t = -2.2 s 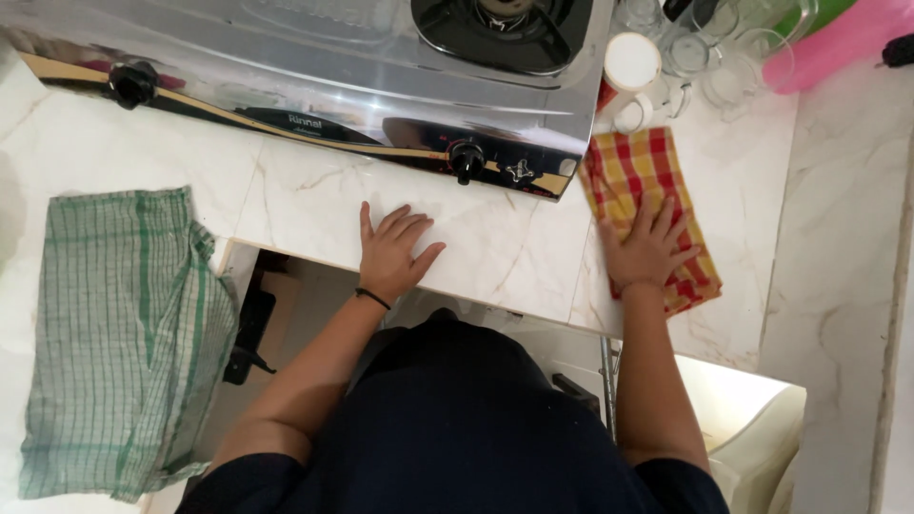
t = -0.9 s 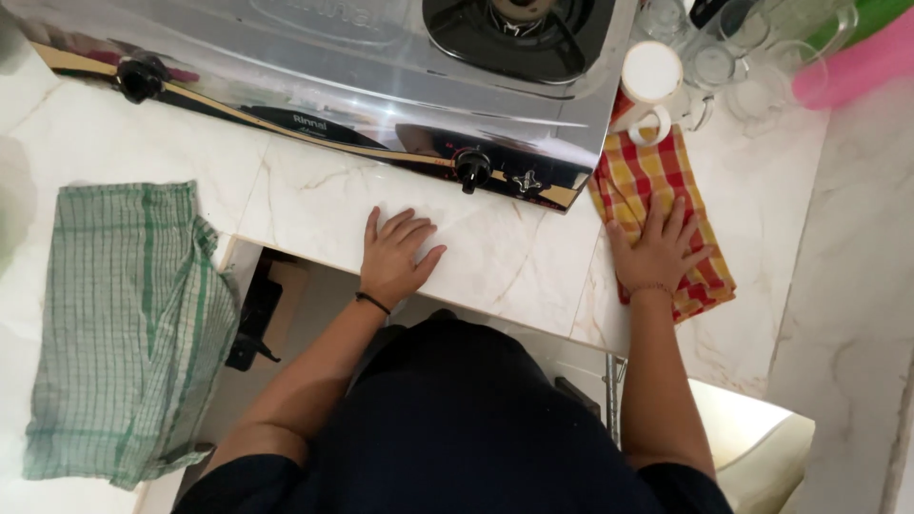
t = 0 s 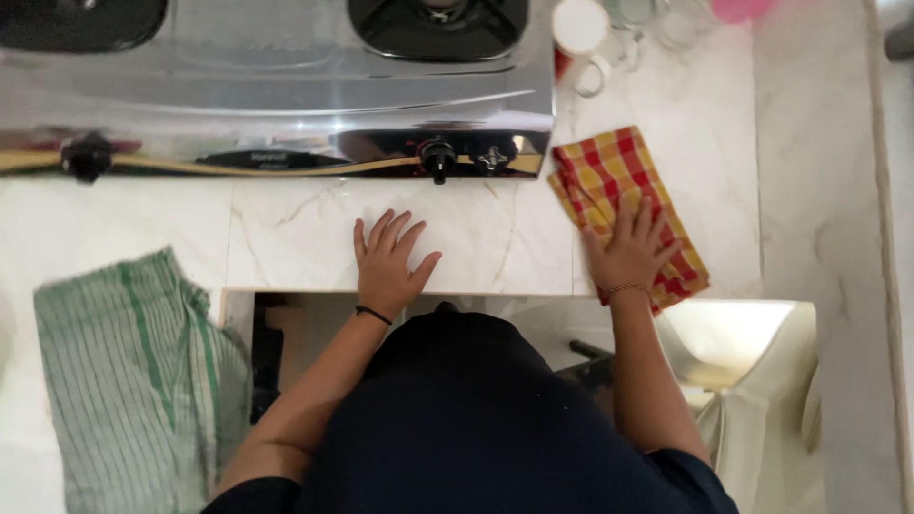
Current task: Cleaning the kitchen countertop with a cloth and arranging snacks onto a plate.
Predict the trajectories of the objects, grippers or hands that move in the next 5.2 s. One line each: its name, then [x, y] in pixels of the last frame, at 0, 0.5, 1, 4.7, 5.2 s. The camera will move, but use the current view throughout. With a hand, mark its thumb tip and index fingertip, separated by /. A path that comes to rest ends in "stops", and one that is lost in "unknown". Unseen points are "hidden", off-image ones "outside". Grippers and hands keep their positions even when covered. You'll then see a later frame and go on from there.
red and yellow checkered cloth: [626, 217] [449, 261] [492, 262] hidden outside
left hand: [437, 254]/[421, 226] [446, 277]/[436, 231] [440, 274]/[432, 227] unknown
right hand: [585, 226]/[627, 195] [420, 299]/[432, 254] [471, 283]/[484, 253] unknown

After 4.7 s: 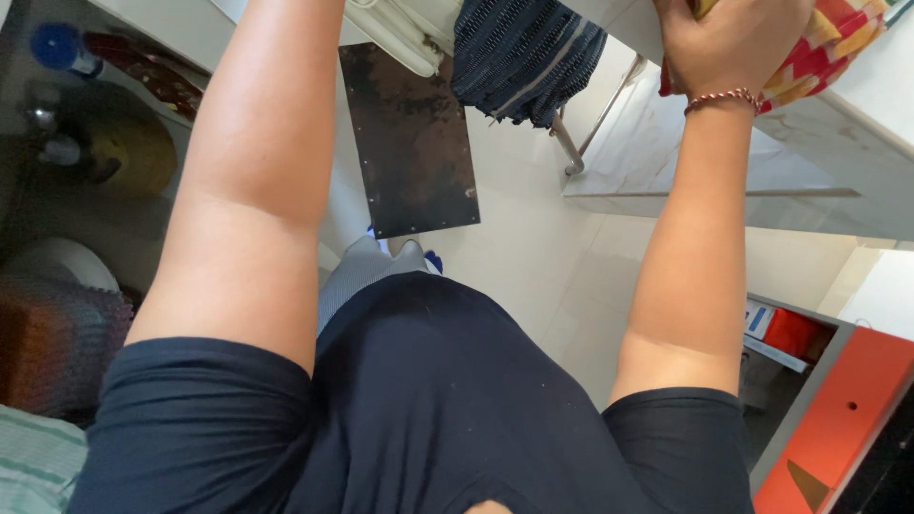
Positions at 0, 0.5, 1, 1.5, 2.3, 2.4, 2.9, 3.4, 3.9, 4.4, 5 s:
red and yellow checkered cloth: hidden [800, 33] outside outside outside outside outside outside outside outside outside

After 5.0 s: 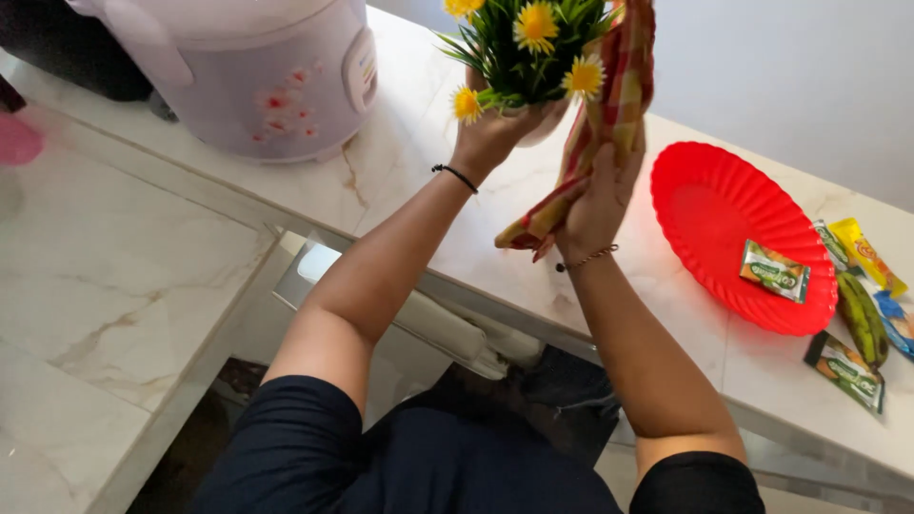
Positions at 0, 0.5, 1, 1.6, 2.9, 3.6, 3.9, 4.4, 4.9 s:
red and yellow checkered cloth: [600, 128] [541, 208] [542, 190] [589, 115] [538, 198] [539, 216] [540, 206] [535, 208] [552, 216]
white pot of yellow flowers: [528, 60] [550, 86] [520, 96] [531, 73] [542, 86] [545, 107] [555, 93] [531, 100] [542, 116]
left hand: [549, 103]/[519, 58] [544, 144]/[541, 109] [515, 150]/[511, 129] [499, 104]/[497, 71] [527, 148]/[515, 81] [514, 157]/[505, 79] [519, 155]/[505, 86] [502, 152]/[507, 123] [503, 166]/[521, 142]
right hand: [609, 150]/[629, 117] [599, 106]/[568, 87] [583, 122]/[546, 108] [536, 138]/[580, 114] [585, 125]/[556, 109] [574, 148]/[557, 138] [570, 147]/[588, 126] [563, 140]/[543, 142] [563, 137]/[539, 136]

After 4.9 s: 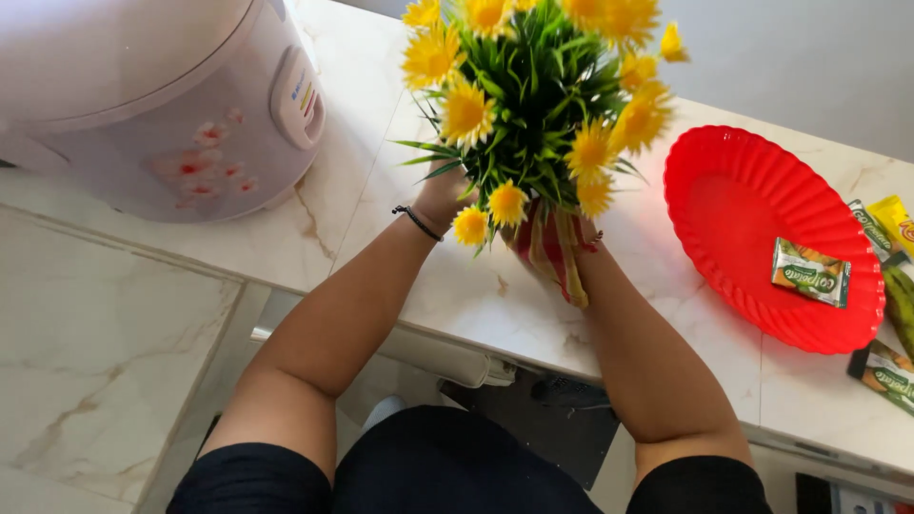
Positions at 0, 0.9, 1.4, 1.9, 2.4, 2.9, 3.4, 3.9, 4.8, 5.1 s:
red and yellow checkered cloth: [554, 246] [549, 121] [544, 110] [542, 118] [585, 127] outside outside outside [768, 194] [751, 214]
white pot of yellow flowers: [531, 128] [412, 75] [365, 91] [369, 101] [399, 135] stops
green Go Potato snack packet: [810, 273] [810, 273] [810, 273] [810, 273] [810, 273] [810, 273] [791, 250] [770, 183] [672, 205] [667, 244]
left hand: [490, 178]/[508, 151] [445, 125]/[398, 75] [407, 150]/[342, 96] [402, 154]/[342, 103] [392, 216]/[388, 207] [790, 270]/[825, 217] [784, 263]/[809, 233] [771, 160]/[777, 136] [671, 141]/[699, 132] [674, 174]/[692, 169]
right hand: [559, 151]/[530, 155] [588, 86]/[554, 82] [584, 79]/[568, 69] [589, 89]/[573, 76] [678, 94]/[663, 65] outside outside outside [765, 239]/[789, 190] [722, 263]/[735, 218]

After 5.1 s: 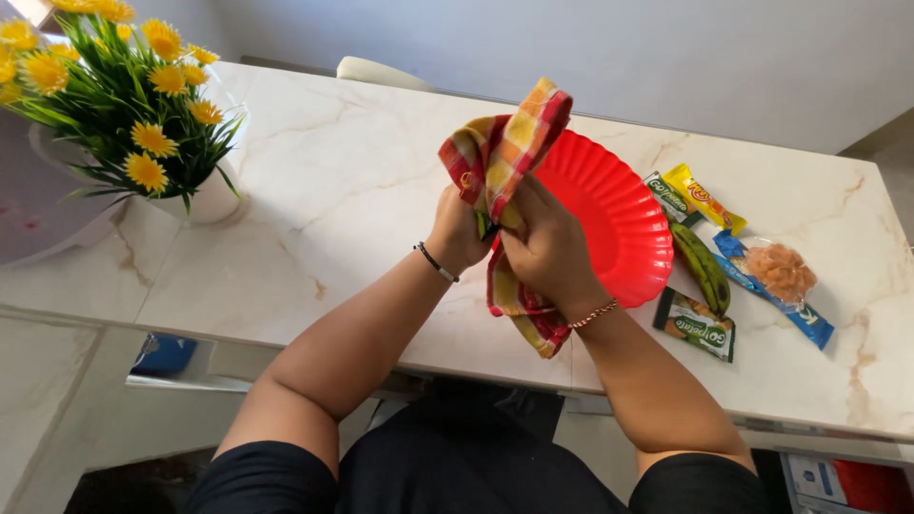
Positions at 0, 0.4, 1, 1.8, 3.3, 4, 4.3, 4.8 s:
red and yellow checkered cloth: [507, 178] [484, 194] [502, 164] [651, 126] [496, 214] [414, 230] [529, 238] [475, 290]
red oval scalloped plate: [588, 217] [588, 217] [588, 217] [588, 217] [400, 84] [415, 100] [427, 118] [434, 123]
green Go Potato snack packet: [484, 221] [444, 127] [457, 154] [484, 182] [326, 105] [351, 114] [367, 114] [379, 117]
left hand: [472, 157]/[493, 152] [434, 112]/[454, 107] [449, 121]/[470, 119] [473, 149]/[470, 150] [284, 90]/[295, 100] [312, 95]/[322, 102] [327, 96]/[338, 100] [342, 94]/[351, 100]
right hand: [498, 226]/[494, 183] [509, 235]/[495, 193] [521, 204]/[495, 177] [665, 132]/[676, 104] [427, 213]/[422, 184] [367, 234]/[369, 199] [462, 191]/[472, 168] [441, 296]/[456, 250]

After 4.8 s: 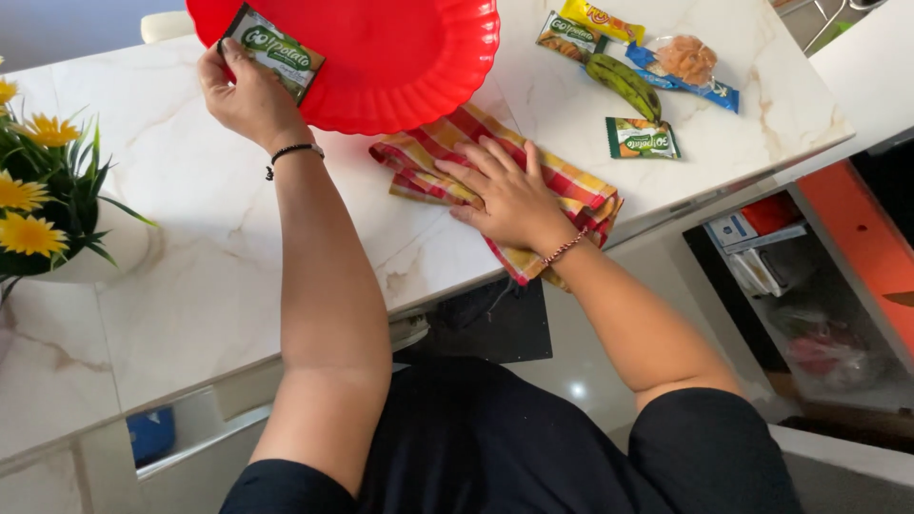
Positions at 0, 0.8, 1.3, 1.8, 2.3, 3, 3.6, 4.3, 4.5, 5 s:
red and yellow checkered cloth: [493, 186] [538, 163] [527, 107] [528, 79] [544, 65] stops
red oval scalloped plate: [350, 31] [321, 103] [364, 162] [390, 166] [385, 158] [436, 145] stops
green Go Potato snack packet: [274, 56] [227, 112] [259, 182] [292, 197] [317, 202] [373, 155] [359, 129] [333, 126] [330, 122] [316, 123]
green Go Potato snack packet: [570, 37] [570, 37] [570, 37] [570, 37] [570, 37] [593, 25] outside [372, 148] [375, 146] [358, 158]
left hand: [221, 40]/[235, 44] [175, 93]/[187, 111] [215, 166]/[218, 174] [253, 188]/[249, 195] [268, 204]/[268, 206] [338, 142]/[327, 139] [326, 120]/[314, 120] [342, 127]/[323, 107] [349, 137]/[321, 100] [338, 149]/[308, 101]
right hand: [452, 213]/[443, 161] [473, 183]/[463, 139] [472, 115]/[455, 68] [463, 88]/[460, 38] [543, 16]/[538, 2] [595, 48]/[598, 8] outside [403, 152]/[366, 131] [438, 120]/[402, 92] [705, 104]/[706, 96]

